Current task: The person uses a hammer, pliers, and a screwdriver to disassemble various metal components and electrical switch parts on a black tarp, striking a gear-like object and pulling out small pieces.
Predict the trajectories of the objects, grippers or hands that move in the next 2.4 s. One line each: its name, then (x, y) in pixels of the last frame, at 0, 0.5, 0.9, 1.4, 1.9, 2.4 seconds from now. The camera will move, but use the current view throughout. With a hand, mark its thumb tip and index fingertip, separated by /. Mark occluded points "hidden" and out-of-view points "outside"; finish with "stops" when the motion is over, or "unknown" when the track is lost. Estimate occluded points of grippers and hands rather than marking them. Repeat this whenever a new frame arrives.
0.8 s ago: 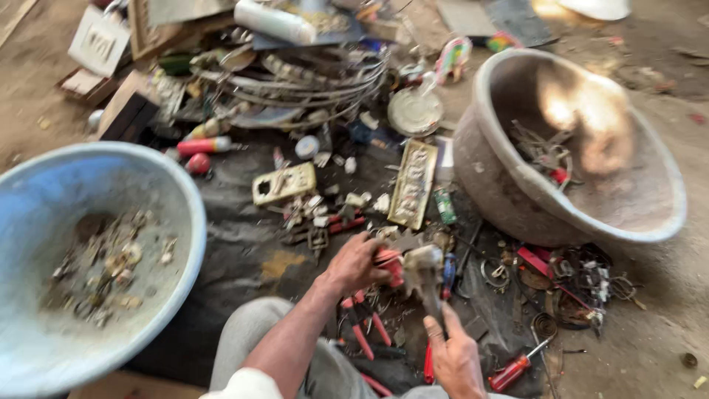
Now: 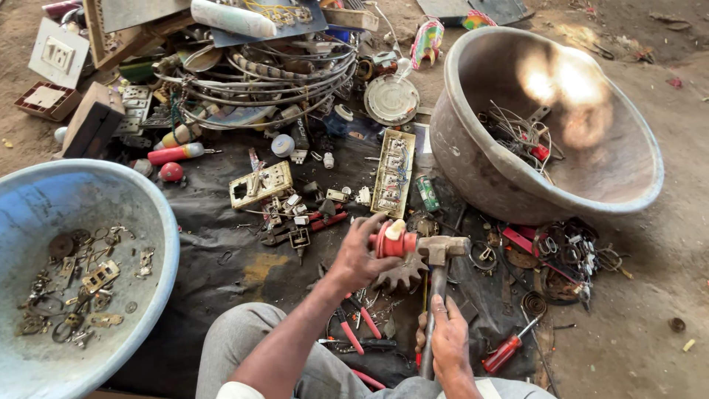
metal hammer: (439, 277) (447, 274) (452, 272) (450, 270) (412, 273) (571, 320)
red plastic bulb holder: (394, 239) (406, 254) (406, 259) (389, 239) (376, 250) (376, 249)
left hand: (399, 265)/(382, 215) (401, 279)/(405, 234) (395, 278)/(406, 239) (375, 266)/(388, 236) (360, 274)/(364, 242) (366, 273)/(363, 241)
right hand: (438, 297)/(429, 305) (443, 295)/(433, 302) (448, 294)/(436, 301) (447, 299)/(436, 295) (414, 314)/(420, 295) (485, 348)/(487, 326)

